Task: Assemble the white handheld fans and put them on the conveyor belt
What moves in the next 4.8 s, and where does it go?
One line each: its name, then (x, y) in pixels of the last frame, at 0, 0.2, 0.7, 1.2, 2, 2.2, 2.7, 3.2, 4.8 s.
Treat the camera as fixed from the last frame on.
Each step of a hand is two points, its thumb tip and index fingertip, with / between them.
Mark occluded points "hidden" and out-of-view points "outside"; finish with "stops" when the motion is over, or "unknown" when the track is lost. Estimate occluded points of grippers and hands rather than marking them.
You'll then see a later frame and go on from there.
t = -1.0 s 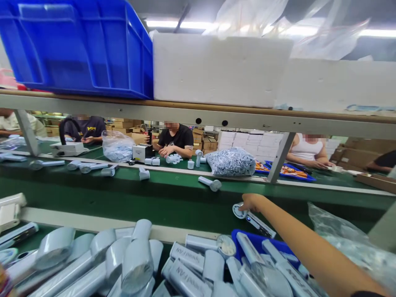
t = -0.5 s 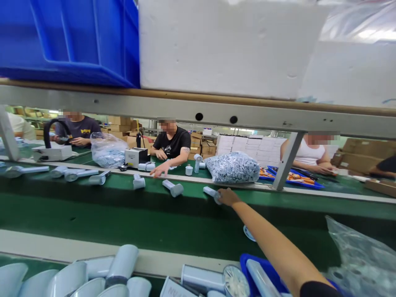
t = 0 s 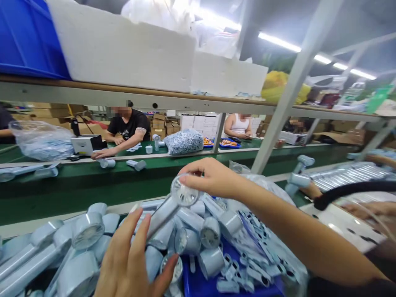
pale blue-white handheld fan: (173, 202) (192, 240) (150, 231) (147, 238) (139, 229) (141, 231) (163, 240) (159, 240) (194, 295)
small pale blue cover panel: hidden hidden (249, 262) (194, 260) (153, 242) (153, 245) (165, 267) (164, 265) outside
left hand: (167, 260)/(154, 225) (183, 251)/(178, 232) (157, 240)/(155, 245) (153, 234)/(158, 238) (160, 253)/(143, 215) (163, 257)/(148, 224) (167, 273)/(162, 228) (170, 283)/(162, 234) outside/(184, 269)
right hand: (179, 179)/(178, 183) (222, 221)/(205, 208) (254, 268)/(247, 264) (197, 257)/(192, 238) (148, 246)/(157, 230) (147, 257)/(159, 239) (166, 278)/(150, 220) (158, 277)/(150, 240) outside/(155, 258)

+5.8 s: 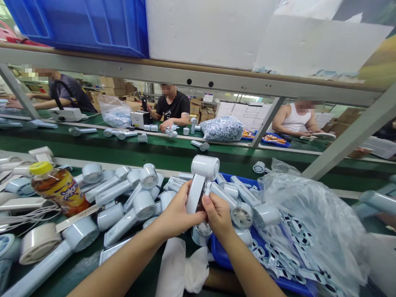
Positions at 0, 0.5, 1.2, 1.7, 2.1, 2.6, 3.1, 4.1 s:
pale blue-white handheld fan: (200, 180) (198, 184) (200, 180) (197, 181) (213, 187) (216, 192) (217, 196) (202, 181)
small pale blue cover panel: (207, 191) (203, 196) (206, 196) (206, 196) (217, 207) (218, 211) (216, 218) (209, 192)
left hand: (210, 209)/(203, 184) (196, 186)/(196, 185) (197, 191)/(195, 178) (209, 206)/(195, 183) (216, 221)/(208, 189) (209, 224)/(211, 195) (213, 224)/(210, 190) (201, 195)/(197, 180)
right hand: (205, 195)/(203, 209) (205, 190)/(203, 206) (208, 194)/(216, 213) (208, 190)/(211, 209) (221, 211)/(202, 188) (221, 214)/(202, 182) (227, 215)/(205, 188) (210, 189)/(210, 204)

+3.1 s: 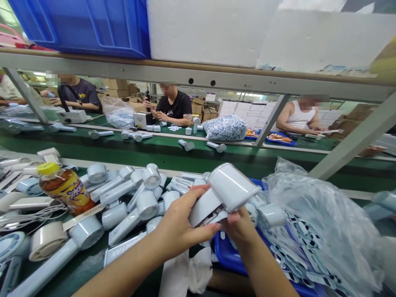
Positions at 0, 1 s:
pale blue-white handheld fan: (220, 196) (204, 180)
small pale blue cover panel: (218, 218) (211, 192)
left hand: (216, 225)/(212, 189) (203, 195)/(199, 180)
right hand: (230, 215)/(207, 188) (212, 189)/(213, 204)

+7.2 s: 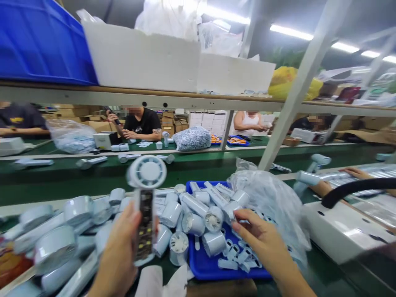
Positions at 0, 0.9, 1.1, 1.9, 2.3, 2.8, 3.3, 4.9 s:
pale blue-white handheld fan: (146, 200) (163, 203) (164, 202) (180, 213) (179, 217) (176, 215) (170, 214) (211, 173)
pale blue-white handheld fan: (166, 158) (166, 158) (166, 158) (166, 158) (166, 158) (166, 158) (166, 158) (184, 158)
small pale blue cover panel: (237, 219) (170, 218) (171, 216) (180, 236) (178, 241) (174, 237) (170, 227) (213, 174)
left hand: (147, 209)/(152, 208) (173, 234)/(150, 197) (171, 227)/(153, 197) (171, 247)/(169, 205) (172, 247)/(168, 209) (173, 251)/(173, 218) (170, 243)/(175, 211) unknown
right hand: (232, 223)/(228, 217) (165, 221)/(173, 214) (165, 219)/(175, 215) (171, 236)/(160, 207) (167, 237)/(160, 210) (166, 232)/(165, 215) (162, 236)/(162, 211) (183, 155)/(184, 153)

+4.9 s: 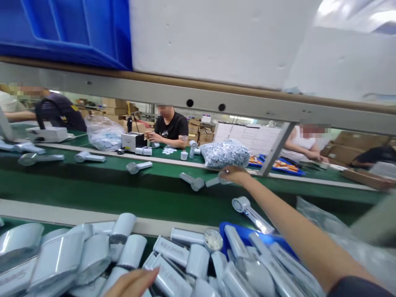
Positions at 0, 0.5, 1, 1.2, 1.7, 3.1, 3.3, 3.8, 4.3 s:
pale blue-white handheld fan: (219, 179) (230, 219) hidden hidden hidden hidden hidden hidden hidden

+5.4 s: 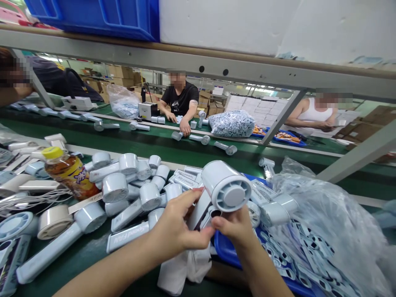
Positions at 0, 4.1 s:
pale blue-white handheld fan: (217, 196) (232, 172)
small pale blue cover panel: (211, 218) (231, 174)
left hand: (211, 225)/(212, 200) (236, 179)/(230, 175)

